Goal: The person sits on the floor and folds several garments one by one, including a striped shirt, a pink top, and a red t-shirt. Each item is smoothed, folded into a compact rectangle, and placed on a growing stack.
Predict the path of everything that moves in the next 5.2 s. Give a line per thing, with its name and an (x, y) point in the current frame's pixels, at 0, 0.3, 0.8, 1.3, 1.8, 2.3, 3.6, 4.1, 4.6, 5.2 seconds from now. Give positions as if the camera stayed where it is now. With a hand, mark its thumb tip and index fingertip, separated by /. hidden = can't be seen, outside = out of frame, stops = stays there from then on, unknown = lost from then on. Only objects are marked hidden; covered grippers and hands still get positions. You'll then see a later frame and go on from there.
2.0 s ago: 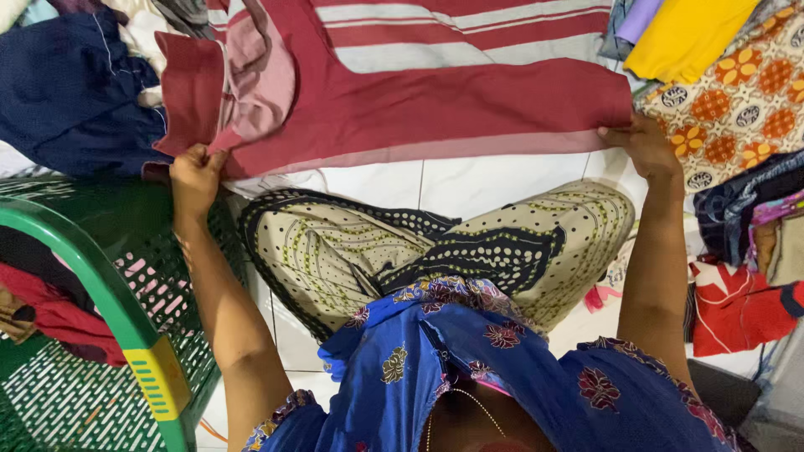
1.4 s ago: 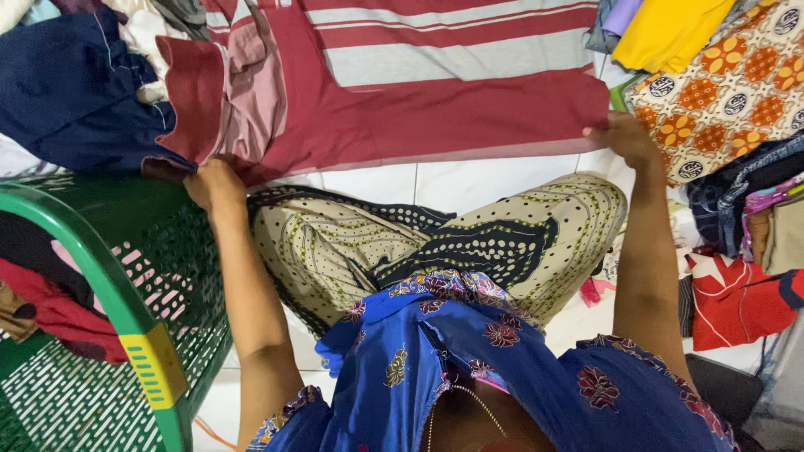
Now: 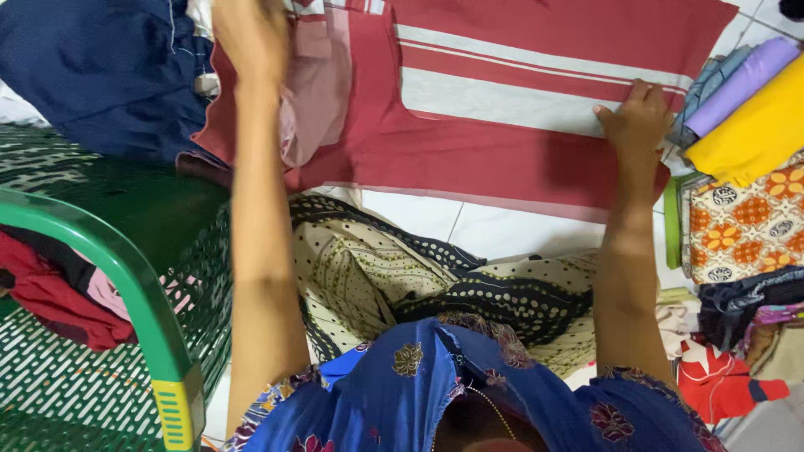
red and grey striped polo shirt: (446, 94) (442, 92) (439, 94) (449, 93) (458, 97) (466, 101) (469, 89) (464, 115) (462, 142) (462, 139)
left hand: (307, 23)/(285, 9) (285, 103)/(277, 107) (271, 167)/(257, 138) (332, 98)/(331, 90) (307, 89)/(321, 87) (254, 56)/(313, 84) unknown
right hand: (590, 101)/(632, 71) (416, 44)/(422, 14) unknown

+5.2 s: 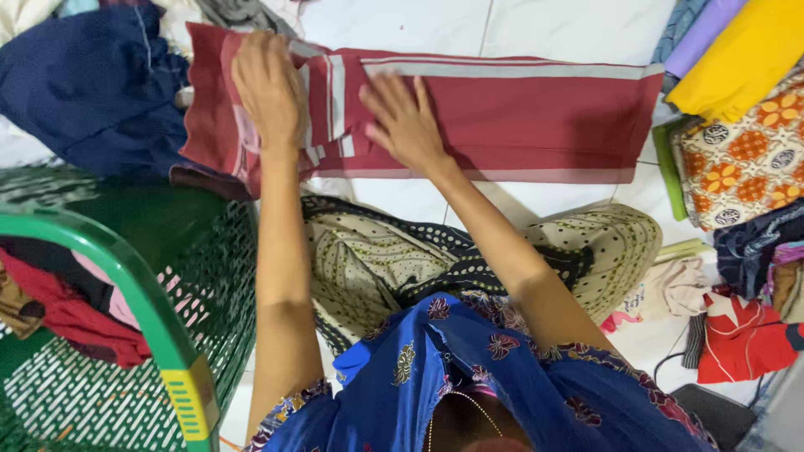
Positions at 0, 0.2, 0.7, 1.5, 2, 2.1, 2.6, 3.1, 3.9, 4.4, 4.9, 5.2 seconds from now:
red and grey striped polo shirt: (433, 113) (433, 115) (413, 114) (382, 110) (365, 117) (364, 122) (374, 121) (365, 116) (439, 113) (437, 110) (447, 115) (429, 118)
left hand: (287, 59)/(274, 39) (299, 70)/(273, 32) (528, 132)/(531, 89) (454, 107)/(453, 97) (454, 55)/(432, 53) (448, 64)/(432, 63) (496, 138)/(499, 110) (430, 118)/(417, 88) (502, 103)/(487, 96) (518, 119)/(503, 79) (544, 126)/(513, 90) (549, 106)/(534, 67)
right hand: (372, 127)/(373, 81) (465, 131)/(487, 87) (599, 122)/(625, 119) (529, 118)/(544, 104) (512, 80)/(539, 50) (487, 100)/(523, 62) (495, 101)/(519, 68) (503, 125)/(520, 129) (581, 103)/(608, 84) (573, 109)/(603, 101) (569, 128)/(586, 124) (528, 190)/(538, 191)

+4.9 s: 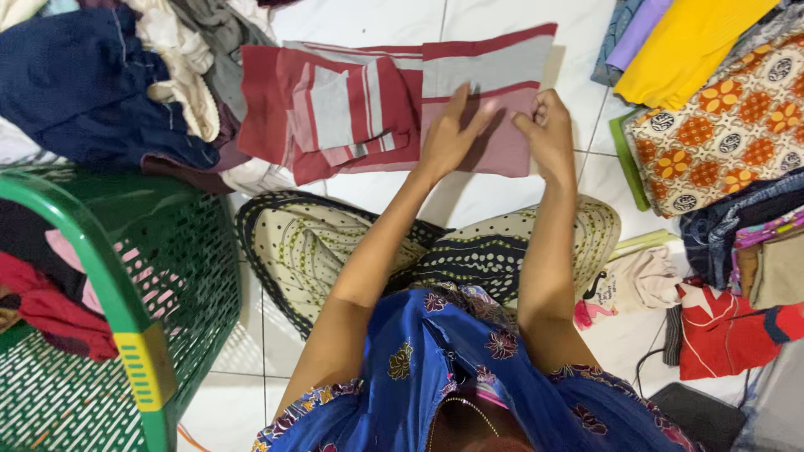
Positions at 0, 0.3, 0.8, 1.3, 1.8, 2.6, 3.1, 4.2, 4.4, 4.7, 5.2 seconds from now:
red and grey striped polo shirt: (400, 107) (383, 110) (403, 104) (369, 108) (365, 105) (360, 108) (432, 92) (417, 86) (421, 83) (415, 88) (428, 137)
left hand: (488, 114)/(461, 84) (491, 95)/(476, 60) (503, 86)/(498, 44) (313, 120)/(303, 96) (376, 107)/(362, 67) (374, 112)/(357, 100) (373, 123)/(379, 114) (412, 135)/(404, 103) (390, 137)/(367, 111) (373, 144)/(362, 140) (380, 165)/(375, 153)
right hand: (513, 116)/(528, 112) (475, 173)/(483, 173) (455, 151)/(468, 132) (436, 161)/(413, 130) (384, 80)/(397, 44) (410, 104)/(423, 92) (432, 176)/(406, 156) (441, 120)/(446, 96) (470, 128)/(485, 111) (448, 142)/(462, 138) (455, 166)/(486, 120)

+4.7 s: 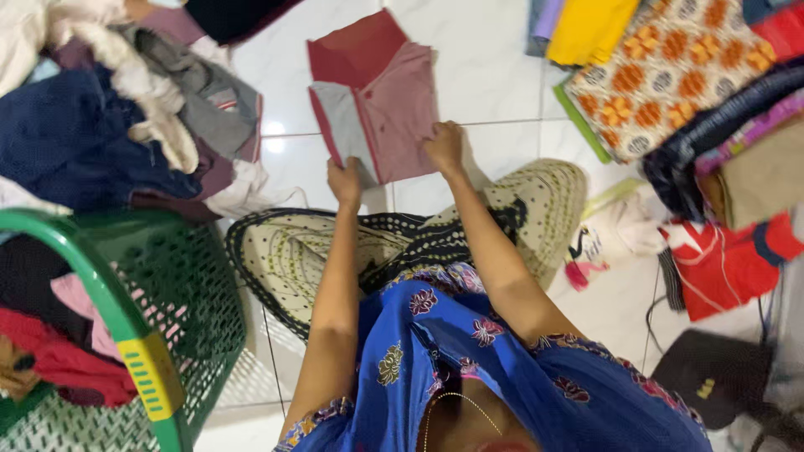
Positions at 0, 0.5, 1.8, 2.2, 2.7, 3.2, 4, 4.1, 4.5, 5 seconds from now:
red and grey striped polo shirt: (376, 100) (384, 134) (743, 331) (730, 296) (727, 279) (758, 241) stops
dusty pink top: (88, 314) (88, 314) (88, 314) (88, 314) (88, 314) (88, 314) (88, 314) (88, 314) (88, 314) (221, 295)
left hand: (353, 159)/(344, 159) (360, 175)/(355, 166) (723, 325)/(770, 308) (714, 302)/(768, 288) (649, 278)/(669, 268) (661, 232)/(684, 220) (361, 161)/(361, 134) (272, 165)/(273, 142) (63, 274)/(40, 267) (206, 300)/(197, 290)
right hand: (421, 141)/(433, 135) (429, 159)/(445, 111) (784, 401)/outside (729, 333)/(759, 333) (739, 315)/(768, 316) (718, 265)/(753, 263) (389, 155)/(385, 117) (294, 185)/(265, 155) (144, 295)/(80, 293) (163, 325)/(124, 317)

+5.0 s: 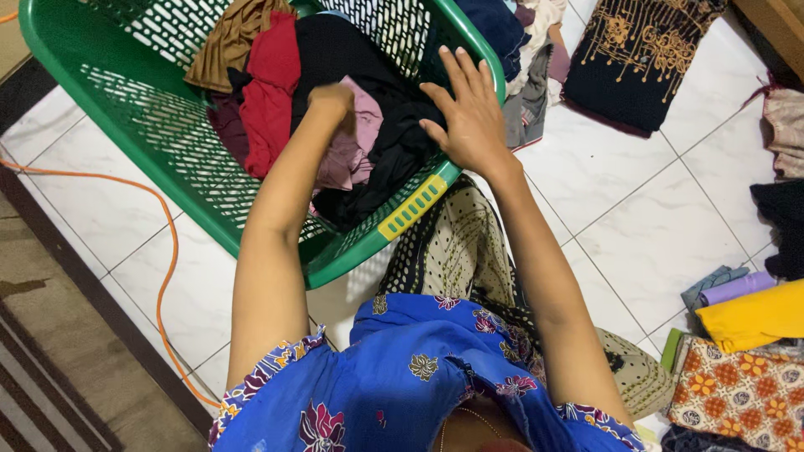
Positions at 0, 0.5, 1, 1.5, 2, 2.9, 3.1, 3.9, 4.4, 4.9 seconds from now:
dusty pink top: (349, 136) (345, 133) (682, 189) outside (684, 233) (619, 192) (624, 193) (653, 236) (642, 260) (624, 253)
left hand: (340, 124)/(340, 110) (371, 91)/(364, 93) (731, 115)/(708, 110) outside (628, 189)/(638, 186) (610, 278)/(613, 259) (620, 258)/(620, 249) (638, 287)/(654, 264) (630, 307)/(635, 278) (624, 231)/(634, 225)
right hand: (424, 126)/(424, 88) (425, 117)/(430, 84) (604, 142)/(703, 103) outside (593, 266)/(599, 253) (627, 262)/(627, 263) (643, 262)/(641, 263) (607, 243)/(607, 235) (650, 282)/(655, 260) (582, 294)/(593, 276)

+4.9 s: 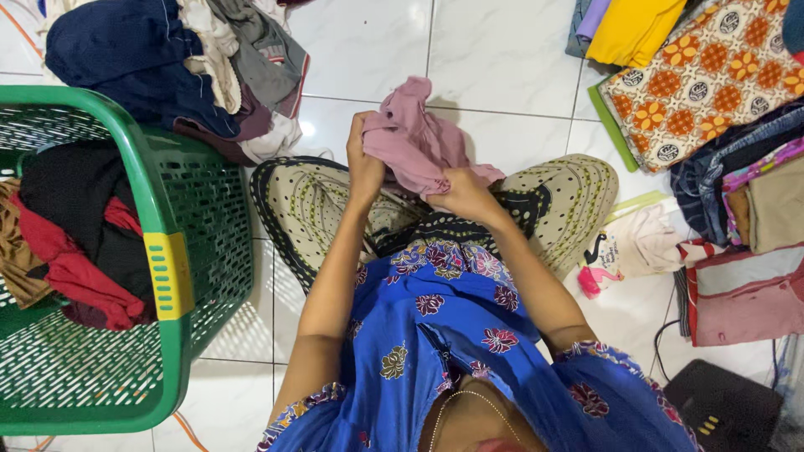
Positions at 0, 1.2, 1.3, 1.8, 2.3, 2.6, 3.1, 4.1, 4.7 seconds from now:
dusty pink top: (417, 141) (416, 144) (418, 142) (448, 149) (502, 101) (424, 100) (403, 122) (407, 115) (378, 84)
left hand: (381, 135)/(384, 122) (412, 173)/(423, 141) (411, 173)/(422, 134) (379, 167)/(403, 138) (364, 107)/(381, 109) (389, 134)/(403, 95) (391, 143)/(389, 126) (397, 98)/(411, 107) (360, 58)/(341, 30)
right hand: (427, 202)/(428, 176) (452, 154)/(475, 138) (458, 145)/(467, 140) (585, 95)/(567, 118) (638, 56)/outside (492, 81)/(499, 62) (449, 110)/(443, 86) (431, 134)/(446, 118) (518, 116)/(503, 113)

